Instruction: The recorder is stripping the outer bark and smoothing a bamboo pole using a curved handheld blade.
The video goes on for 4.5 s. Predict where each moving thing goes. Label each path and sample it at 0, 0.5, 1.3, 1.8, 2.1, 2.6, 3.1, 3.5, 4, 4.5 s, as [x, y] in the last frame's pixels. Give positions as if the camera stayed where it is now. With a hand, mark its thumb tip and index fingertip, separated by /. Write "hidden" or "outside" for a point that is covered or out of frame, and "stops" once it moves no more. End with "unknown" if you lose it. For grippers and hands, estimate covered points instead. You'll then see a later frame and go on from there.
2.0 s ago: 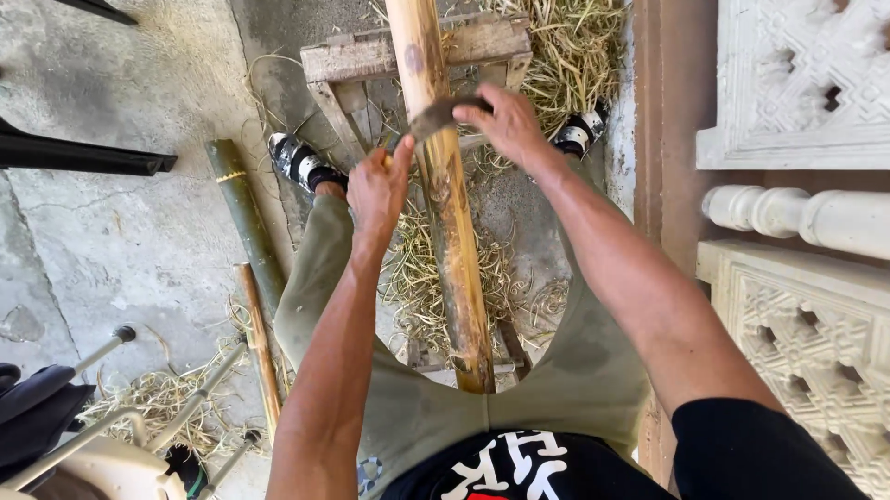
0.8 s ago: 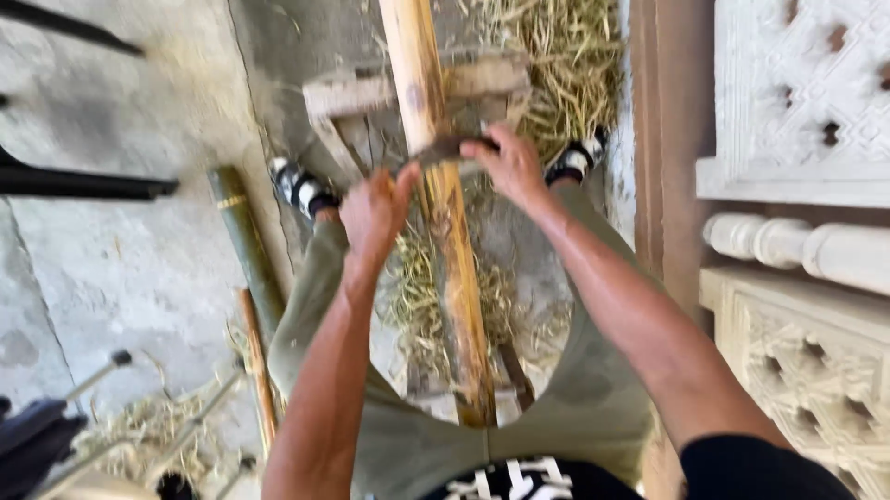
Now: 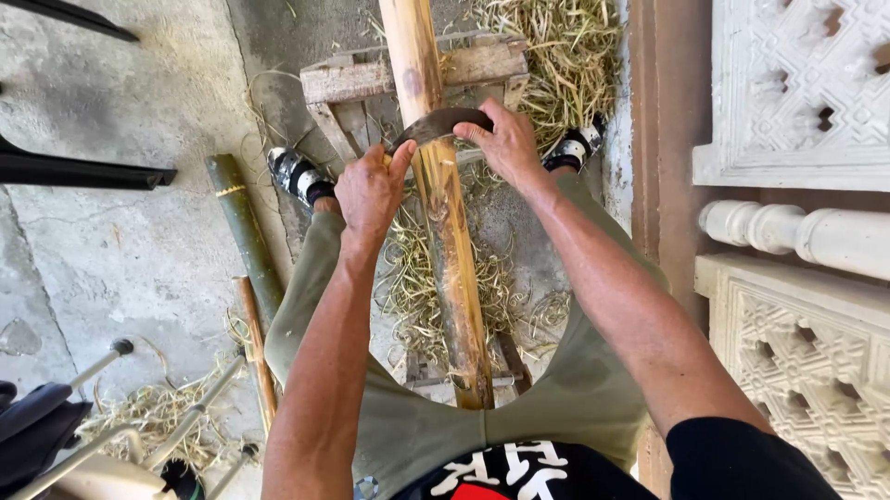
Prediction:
curved blade with yellow handle: [434, 124] [435, 135] [444, 133] [446, 151] [450, 166] [464, 327] [432, 108] [433, 113] [437, 120] [445, 176]
left hand: [412, 145]/[385, 170] [411, 165]/[390, 186] [425, 154]/[393, 176] [430, 168]/[394, 183] [432, 184]/[398, 197] [449, 347]/[419, 353] [412, 130]/[391, 156] [412, 136]/[391, 161] [420, 134]/[392, 149] [428, 188]/[402, 196]
right hand: [456, 128]/[475, 127] [458, 138]/[482, 141] [469, 137]/[479, 129] [471, 165]/[481, 161] [469, 179]/[484, 175] [497, 338]/[505, 340] [450, 114]/[471, 108] [453, 116]/[474, 117] [461, 124]/[476, 123] [475, 181]/[489, 187]

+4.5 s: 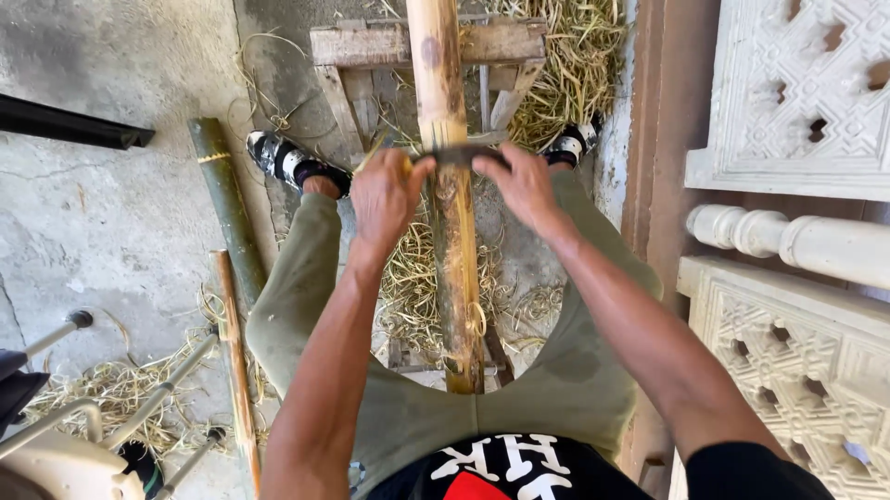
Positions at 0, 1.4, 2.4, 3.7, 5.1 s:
curved blade with yellow handle: [451, 154] [449, 138] [448, 151] [457, 336] [453, 271]
left hand: [433, 164]/[405, 171] [429, 153]/[407, 158] [431, 163]/[408, 169] [444, 354]/[427, 351] [433, 296]/[418, 287]
right hand: [479, 161]/[492, 170] [476, 140]/[487, 140] [470, 156]/[475, 157] [488, 325]/[495, 328] [472, 274]/[492, 278]

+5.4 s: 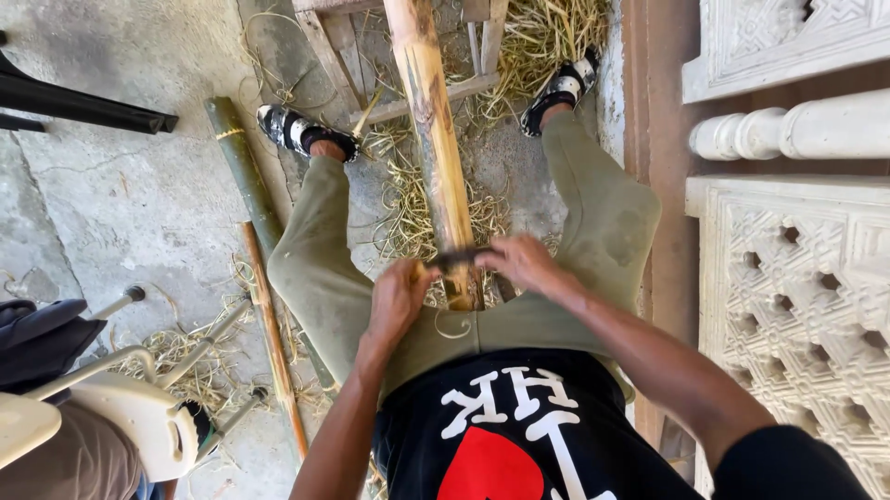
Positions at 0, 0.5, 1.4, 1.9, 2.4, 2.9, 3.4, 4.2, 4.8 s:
curved blade with yellow handle: [452, 258] [448, 179] [452, 171] [457, 218] [463, 277] [464, 233] [463, 241] [467, 287] [288, 242]
left hand: [439, 280]/[425, 277] [432, 196]/[415, 202] [439, 191]/[420, 191] [439, 235]/[422, 235] [450, 298]/[433, 288] [454, 257]/[437, 257] [453, 258]/[436, 257] [460, 312]/[442, 305] [331, 296]/[315, 309]
right hand: [480, 261]/[496, 265] [471, 179]/[482, 183] [469, 177]/[487, 176] [477, 220]/[488, 223] [485, 273]/[501, 276] [486, 227]/[489, 229] [479, 232]/[483, 233] [485, 283]/[499, 283] [417, 347]/[405, 300]

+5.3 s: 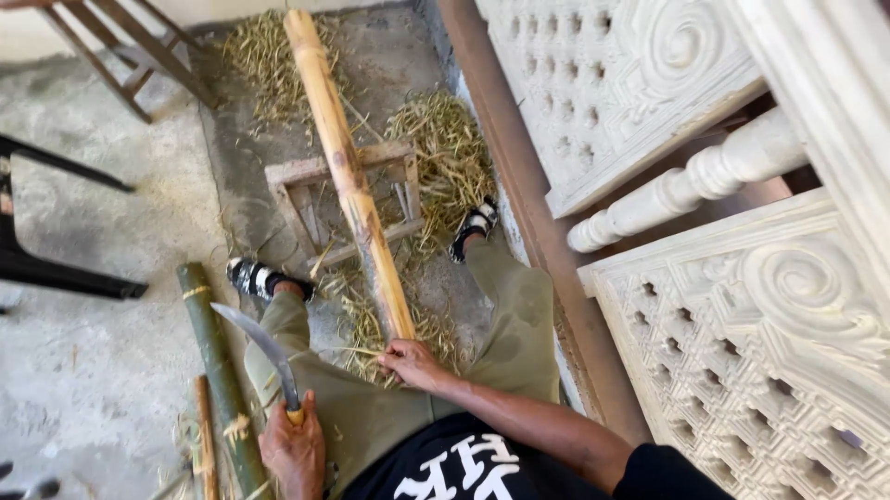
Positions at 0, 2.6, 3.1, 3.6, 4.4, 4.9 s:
curved blade with yellow handle: [270, 347] hidden hidden hidden [311, 305] [284, 315]
thin bamboo shaving strip: [362, 350] [495, 358] [532, 306] hidden hidden hidden
right hand: [378, 366]/[384, 368] [458, 367]/[473, 372] [489, 313]/[495, 312] [499, 304]/[532, 269] [506, 310]/[525, 278] [462, 310]/[468, 287]

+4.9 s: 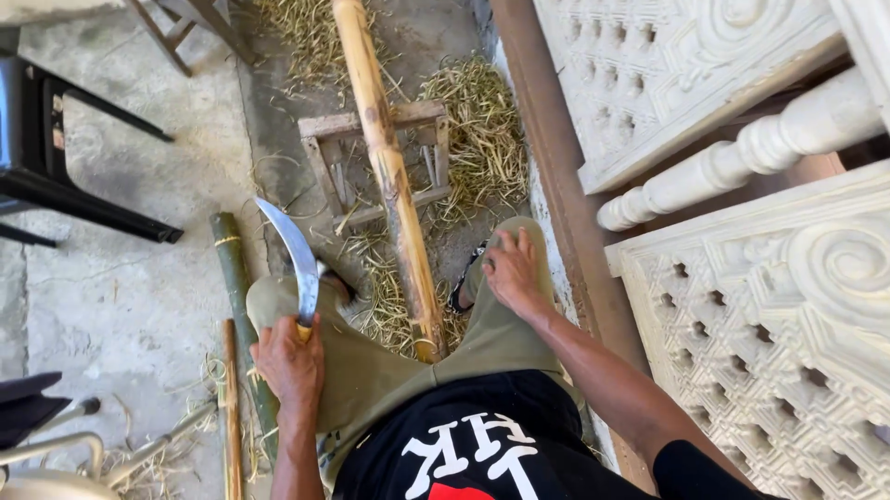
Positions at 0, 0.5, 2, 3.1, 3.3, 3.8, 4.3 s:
curved blade with yellow handle: [300, 260] [288, 265] [294, 261] [398, 131] [397, 145] [400, 144] [411, 209]
partly stripped thick bamboo pole: [389, 174] [384, 179] [393, 198] [402, 198] stops
left hand: [321, 318]/[304, 328] [302, 319]/[289, 327] [310, 268]/[289, 265] [385, 132]/[369, 145] [384, 149]/[367, 162] [387, 149]/[372, 163] [398, 201]/[381, 208]
right hand: [480, 271]/[489, 249] [392, 292]/[422, 279] [390, 288]/[420, 275] [410, 140]/[419, 143] [410, 155]/[422, 160] [414, 154]/[420, 161] [429, 211]/[435, 217]

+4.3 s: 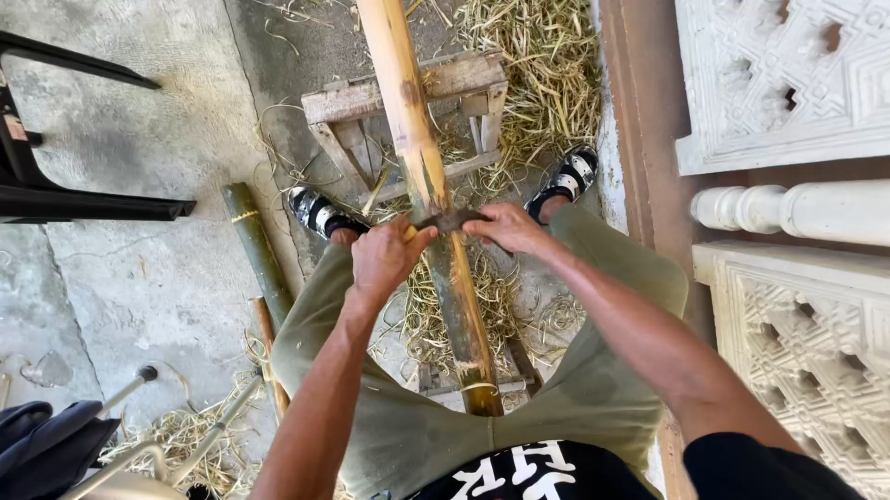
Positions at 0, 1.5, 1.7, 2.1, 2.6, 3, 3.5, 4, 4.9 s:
curved blade with yellow handle: [445, 219] [427, 192] [415, 129] [432, 200] [410, 136] [417, 168] [414, 182] [435, 240] [430, 228]
left hand: [429, 225]/[406, 231] [410, 204]/[391, 203] [394, 148]/[377, 148] [408, 206]/[391, 207] [393, 158]/[376, 161] [396, 183]/[382, 181] [399, 200]/[386, 200] [419, 263]/[406, 265] [414, 252]/[398, 249]
right hand: [468, 214]/[474, 215] [452, 191]/[456, 187] [439, 126]/[449, 131] [456, 190]/[471, 192] [436, 140]/[446, 141] [440, 166]/[452, 168] [433, 179]/[456, 178] [462, 245]/[475, 248] [452, 234]/[471, 230]

